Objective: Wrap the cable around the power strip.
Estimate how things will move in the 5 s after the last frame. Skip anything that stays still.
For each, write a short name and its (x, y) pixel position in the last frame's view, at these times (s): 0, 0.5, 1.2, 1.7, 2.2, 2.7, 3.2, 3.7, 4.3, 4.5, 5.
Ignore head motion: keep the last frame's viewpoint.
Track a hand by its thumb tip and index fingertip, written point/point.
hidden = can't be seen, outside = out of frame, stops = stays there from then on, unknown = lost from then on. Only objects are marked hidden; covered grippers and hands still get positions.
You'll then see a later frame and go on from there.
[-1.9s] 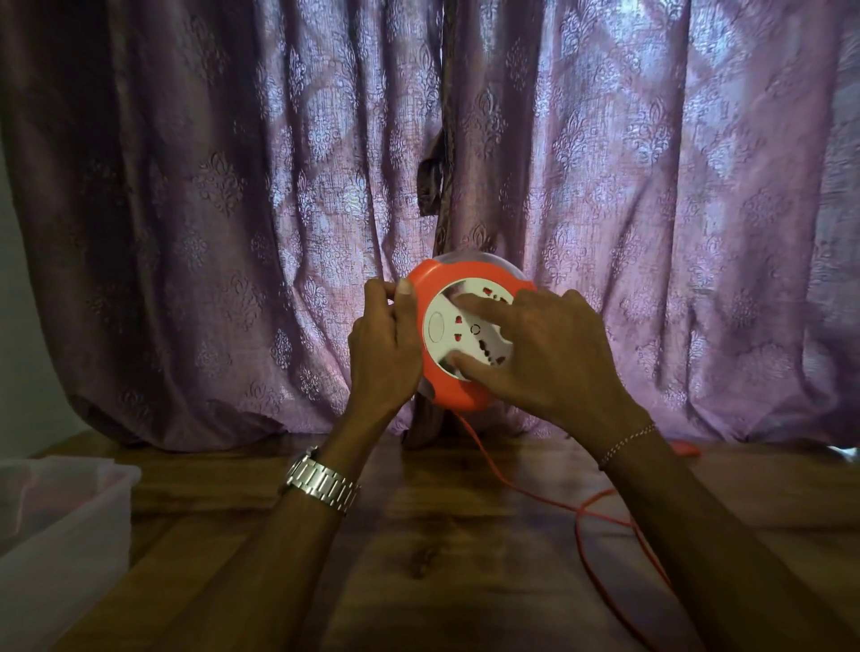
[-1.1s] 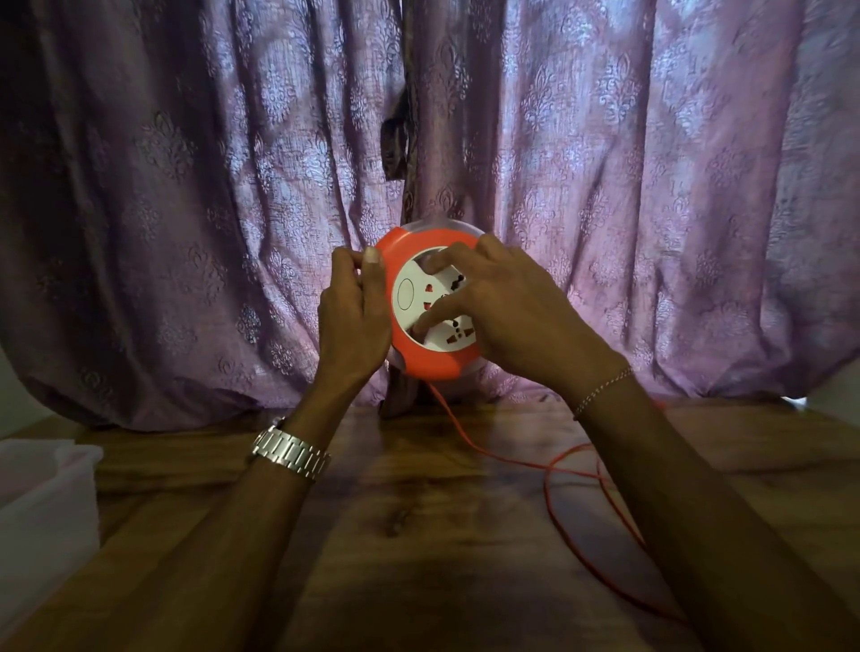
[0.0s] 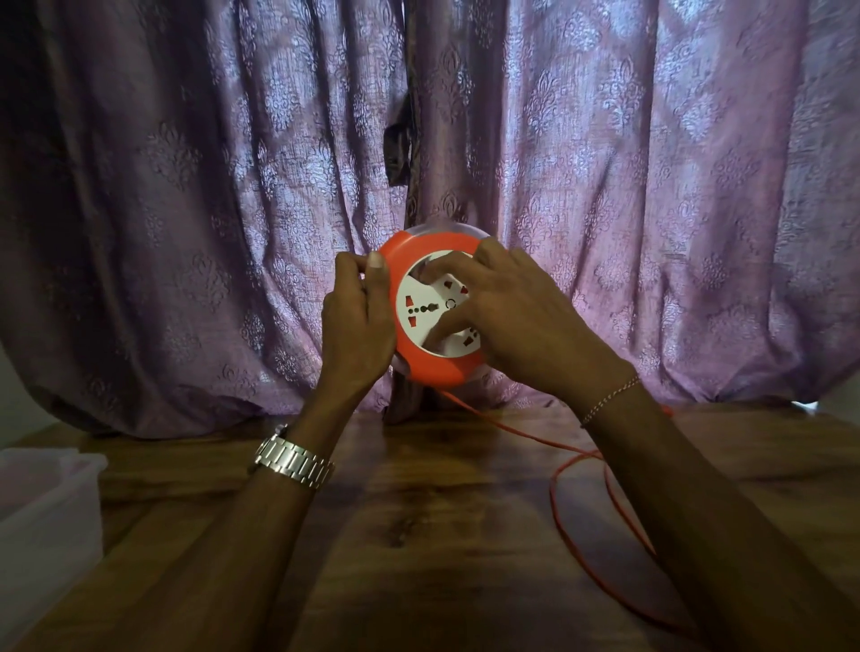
right hand: (456, 340)/(432, 336) (425, 322)/(432, 260) (459, 330)/(419, 325) (422, 334)/(425, 269) (466, 314)/(443, 319) (454, 322)/(413, 308) (442, 311)/(428, 292) (460, 321)/(411, 317) (439, 312)/(443, 280) (467, 323)/(422, 323) (447, 331)/(420, 286)

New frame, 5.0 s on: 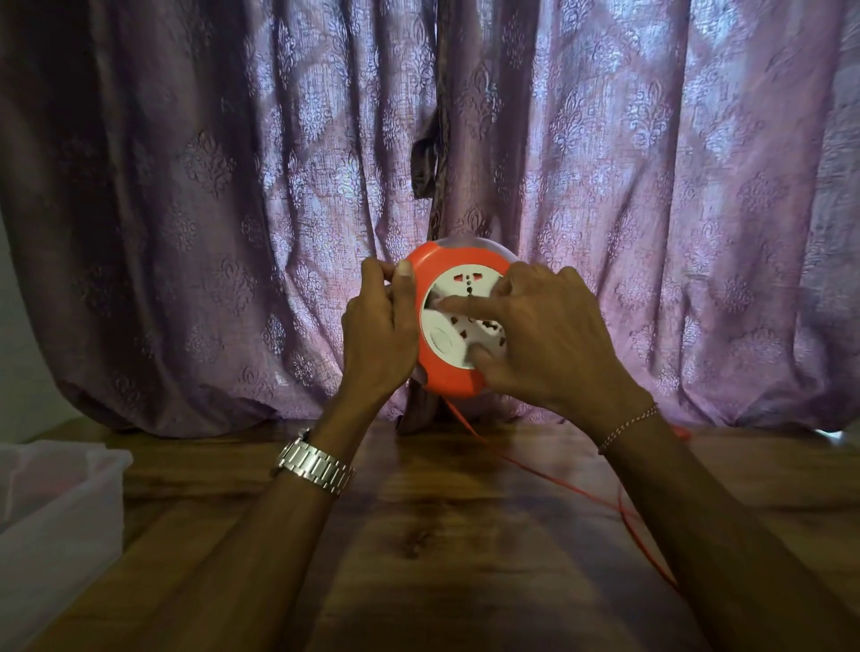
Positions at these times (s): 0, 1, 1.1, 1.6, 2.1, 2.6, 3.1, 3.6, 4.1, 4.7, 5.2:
right hand: (472, 345)/(446, 299) (481, 336)/(435, 310) (476, 346)/(442, 299) (446, 335)/(459, 275) (482, 329)/(446, 343) (483, 340)/(437, 324) (461, 325)/(475, 294) (487, 331)/(441, 328) (447, 341)/(458, 281) (483, 339)/(445, 341) (451, 350)/(449, 290)

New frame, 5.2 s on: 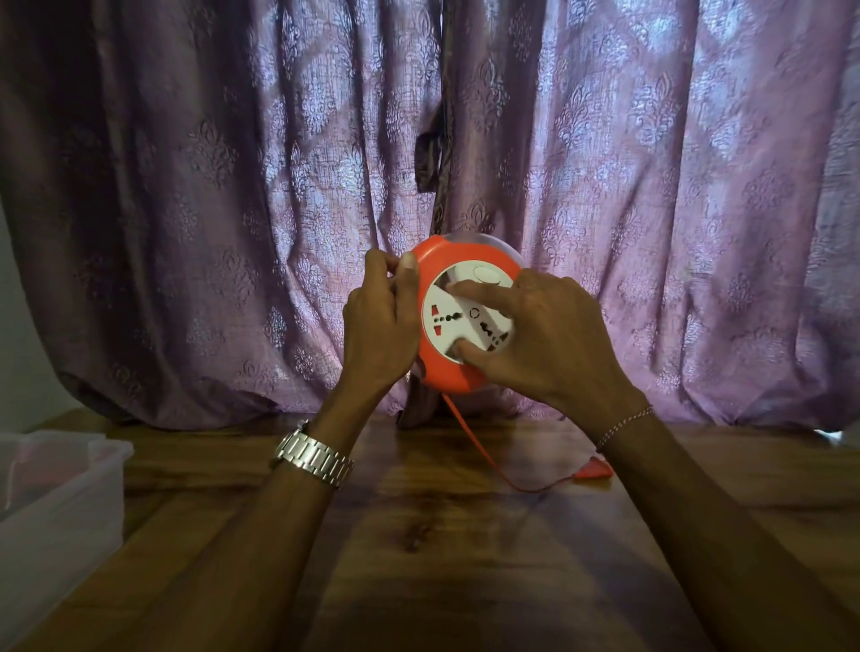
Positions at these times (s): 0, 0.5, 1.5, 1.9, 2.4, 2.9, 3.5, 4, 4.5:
left hand: (409, 255)/(403, 277) (404, 251)/(400, 274) (406, 252)/(402, 275) (406, 251)/(402, 276) (408, 253)/(402, 274) (409, 257)/(405, 277) (414, 259)/(405, 279) (418, 262)/(411, 282) (422, 267)/(413, 286)
right hand: (454, 345)/(452, 284) (473, 323)/(467, 316) (459, 337)/(450, 276) (478, 344)/(461, 353) (484, 327)/(438, 297) (489, 341)/(468, 342) (486, 347)/(445, 340) (488, 344)/(447, 315) (480, 358)/(451, 308)

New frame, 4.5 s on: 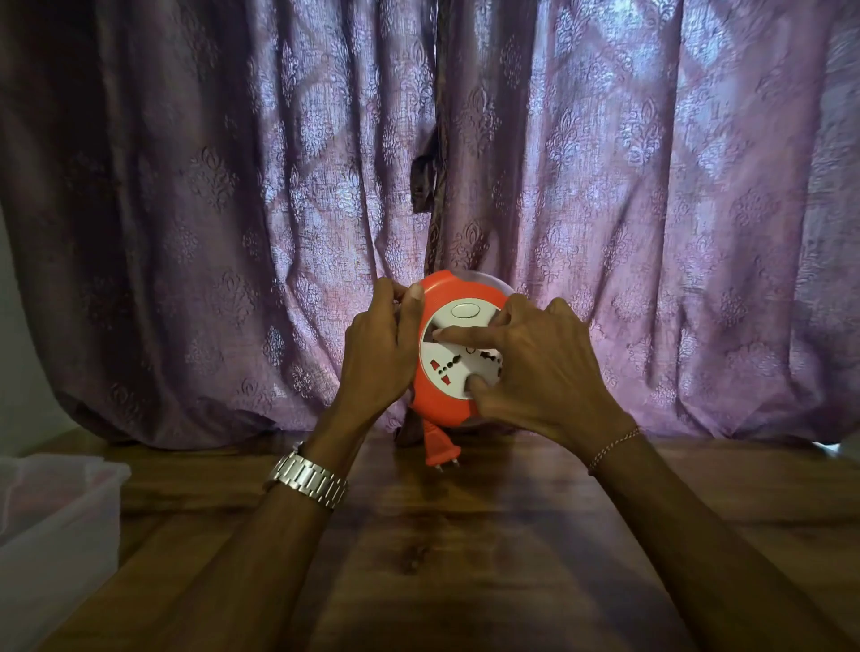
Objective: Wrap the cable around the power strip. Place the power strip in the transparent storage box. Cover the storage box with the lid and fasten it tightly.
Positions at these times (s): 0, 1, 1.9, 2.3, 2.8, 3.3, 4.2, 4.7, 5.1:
round orange and white power strip reel: (468, 348) (445, 367) (213, 422) (259, 409) (438, 375) (507, 382) (468, 512) stops
transparent storage box with red latches: (52, 543) (52, 543) outside (44, 586) (352, 538) (486, 533) stops
left hand: (417, 287)/(409, 306) (347, 293)/(353, 334) outside (32, 594)/outside (346, 569)/(291, 569) (501, 545)/(425, 548) (483, 544)/(420, 563) (432, 507)/(412, 479) (113, 514)/(72, 459)
right hand: (475, 376)/(446, 326) (442, 396)/(453, 360) (187, 434)/(228, 403) (264, 400)/(277, 394) (465, 362)/(457, 353) (535, 356)/(531, 348) (476, 504)/(475, 483) (449, 443)/(480, 395) (143, 456)/(202, 421)

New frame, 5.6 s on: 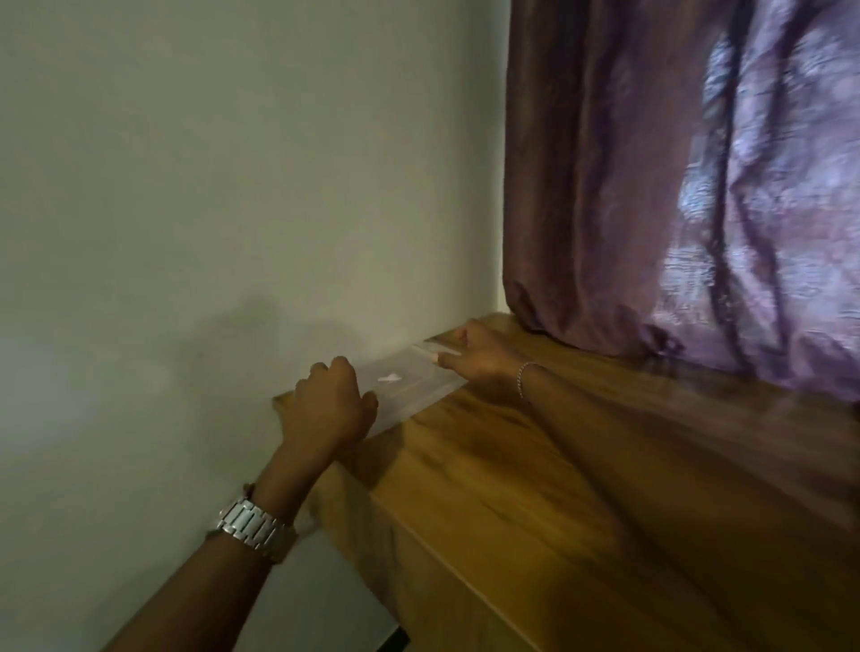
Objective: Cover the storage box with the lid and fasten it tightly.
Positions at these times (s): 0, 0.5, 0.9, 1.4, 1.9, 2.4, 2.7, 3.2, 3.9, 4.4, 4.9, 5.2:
transparent plastic lid: (392, 384) (391, 386) (469, 356) (843, 316) outside outside outside outside outside outside outside outside
left hand: (375, 390)/(347, 378) (373, 394)/(335, 391) (377, 337)/(363, 353) (636, 285)/(677, 309) outside outside outside outside outside outside outside (817, 413)/(791, 440)
right hand: (430, 355)/(453, 341) (428, 350)/(441, 355) (545, 279)/(529, 306) outside outside outside outside outside outside outside outside outside

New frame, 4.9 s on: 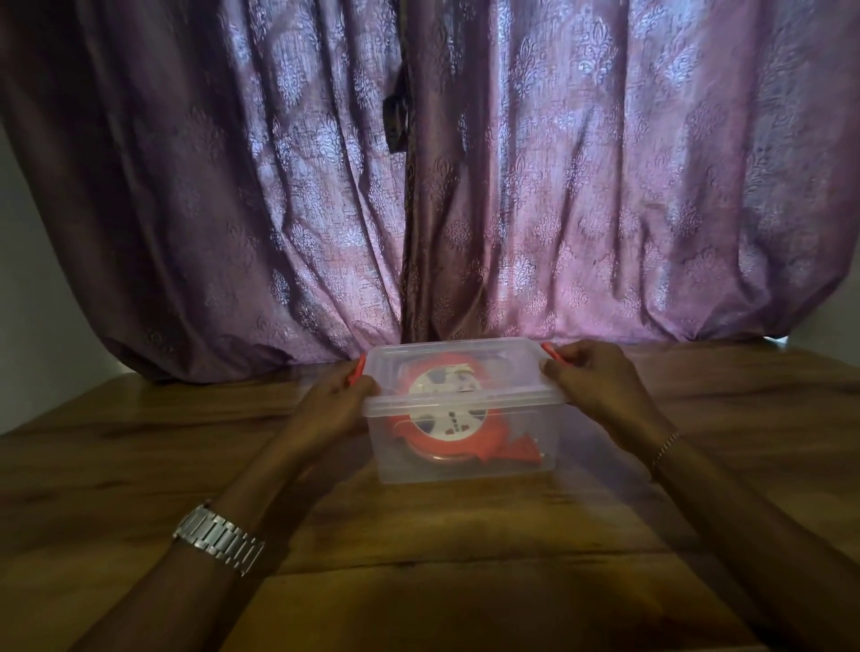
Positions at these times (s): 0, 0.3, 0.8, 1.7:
round orange and white power strip reel: (447, 409) (386, 414) (143, 449) outside
transparent storage box with red latches: (464, 425) (403, 429) (164, 462) outside
transparent plastic lid: (460, 374) (393, 381) (132, 410) outside
left hand: (372, 387)/(387, 376) (299, 374)/(287, 398) outside outside
right hand: (541, 358)/(540, 367) (470, 356)/(465, 352) (223, 366)/(241, 360) outside

